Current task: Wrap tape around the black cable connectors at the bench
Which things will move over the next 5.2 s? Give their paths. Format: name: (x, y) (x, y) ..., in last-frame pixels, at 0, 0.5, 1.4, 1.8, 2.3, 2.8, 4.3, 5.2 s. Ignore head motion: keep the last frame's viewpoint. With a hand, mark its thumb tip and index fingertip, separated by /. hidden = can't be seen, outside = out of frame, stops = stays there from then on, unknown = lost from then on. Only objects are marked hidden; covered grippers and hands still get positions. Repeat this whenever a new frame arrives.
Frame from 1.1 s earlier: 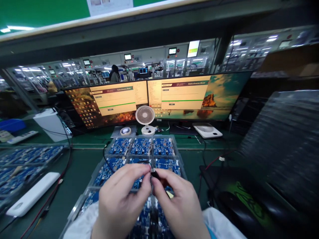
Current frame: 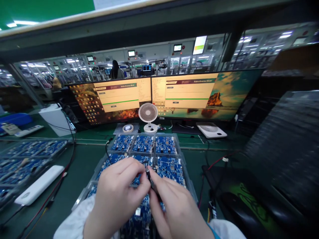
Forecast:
black cable with blue wire lead and connectors: (149, 176) (153, 173) (153, 173) (153, 173) (155, 171) (145, 161) (116, 151) (126, 145)
left hand: (142, 169)/(145, 179) (139, 168)/(142, 179) (147, 167)/(148, 175) (147, 167)/(147, 174) (149, 164)/(151, 169) (142, 154)/(148, 159) (111, 140)/(106, 136) (147, 158)/(139, 147)
right hand: (153, 190)/(144, 166) (154, 181)/(145, 167) (155, 183)/(146, 165) (155, 182)/(146, 165) (156, 174)/(149, 174) (153, 179)/(150, 180) (155, 179)/(156, 189) (155, 173)/(158, 186)

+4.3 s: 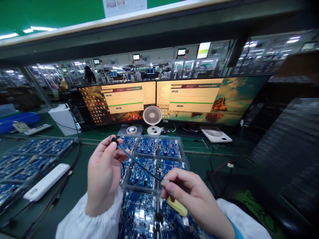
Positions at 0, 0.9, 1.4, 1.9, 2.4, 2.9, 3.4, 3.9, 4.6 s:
black cable with blue wire lead and connectors: (125, 151) (134, 146) (124, 148) (118, 159) (123, 174) (130, 155) (138, 155) (138, 152) (127, 155)
left hand: (120, 141)/(115, 137) (154, 160)/(146, 149) (152, 159)/(144, 148) (154, 163)/(149, 153) (161, 167)/(162, 163) (162, 163)/(161, 156) (107, 141)/(113, 130) (96, 129)/(100, 119) (85, 116)/(89, 117)
right hand: (161, 181)/(162, 191) (162, 174)/(165, 187) (158, 177)/(158, 180) (166, 172)/(163, 173) (173, 168)/(169, 168) (170, 169)/(173, 148) (183, 168)/(179, 151) (186, 171)/(178, 153) (175, 178)/(159, 161)

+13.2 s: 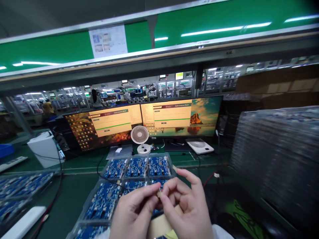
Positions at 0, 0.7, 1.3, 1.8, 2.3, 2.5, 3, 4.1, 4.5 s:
roll of beige masking tape: (160, 227) (160, 229) (164, 234) (163, 231) (165, 229) (167, 233) (166, 232) (169, 221) (170, 222)
small pale scrap of tape: (160, 190) (149, 185) (154, 189) (157, 191) (158, 194) (160, 200) (159, 203) (158, 196) (161, 201)
left hand: (161, 196)/(162, 187) (149, 181)/(150, 182) (152, 187)/(157, 185) (156, 190)/(159, 191) (157, 194)/(159, 195) (159, 196)/(159, 198) (160, 197)/(158, 203) (159, 196)/(163, 195) (159, 201)/(164, 203)
right hand: (161, 190)/(175, 171) (159, 189)/(159, 194) (158, 189)/(162, 195) (160, 193)/(161, 200) (160, 193)/(160, 200) (160, 194)/(165, 192) (159, 198)/(166, 192) (162, 193)/(167, 187) (167, 199)/(172, 198)

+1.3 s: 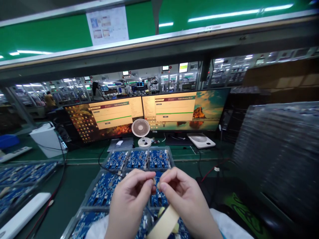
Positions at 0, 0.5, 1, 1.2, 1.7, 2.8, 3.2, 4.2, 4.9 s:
roll of beige masking tape: (163, 224) (163, 221) (165, 220) (167, 224) (166, 223) (169, 212) (170, 214) (166, 218) (186, 182)
small pale scrap of tape: (155, 181) (157, 183) (159, 185) (161, 191) (159, 195) (159, 187) (161, 193) (157, 188) (119, 137)
left hand: (153, 179)/(158, 176) (156, 182)/(160, 183) (157, 186)/(159, 186) (159, 188)/(160, 190) (161, 189)/(158, 194) (159, 188)/(164, 187) (160, 193)/(164, 194) (160, 186)/(158, 186) (121, 135)/(121, 136)
right hand: (158, 181)/(162, 187) (160, 184)/(162, 192) (161, 184)/(161, 191) (161, 186)/(166, 184) (160, 189)/(167, 184) (163, 185)/(168, 179) (168, 191)/(173, 190) (161, 182)/(160, 175) (187, 157)/(186, 158)

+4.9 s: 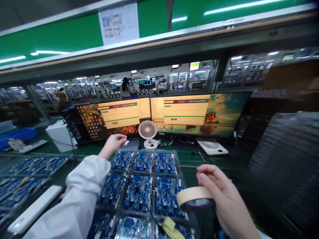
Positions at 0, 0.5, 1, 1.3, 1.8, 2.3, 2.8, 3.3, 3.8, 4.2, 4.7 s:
roll of beige masking tape: (196, 199) (192, 189) (189, 181) (176, 183) (160, 215) (140, 202) (152, 192) (161, 177) (152, 193) (156, 186) (158, 195)
left hand: (127, 137)/(127, 137) (136, 142)/(135, 139) (139, 141)/(138, 139) (150, 163)/(154, 159) (147, 210)/(148, 184) (142, 204)/(139, 177) (134, 176)/(137, 168) (141, 180)/(145, 165) (139, 181)/(139, 166) (156, 199)/(152, 174) (145, 201)/(145, 193)

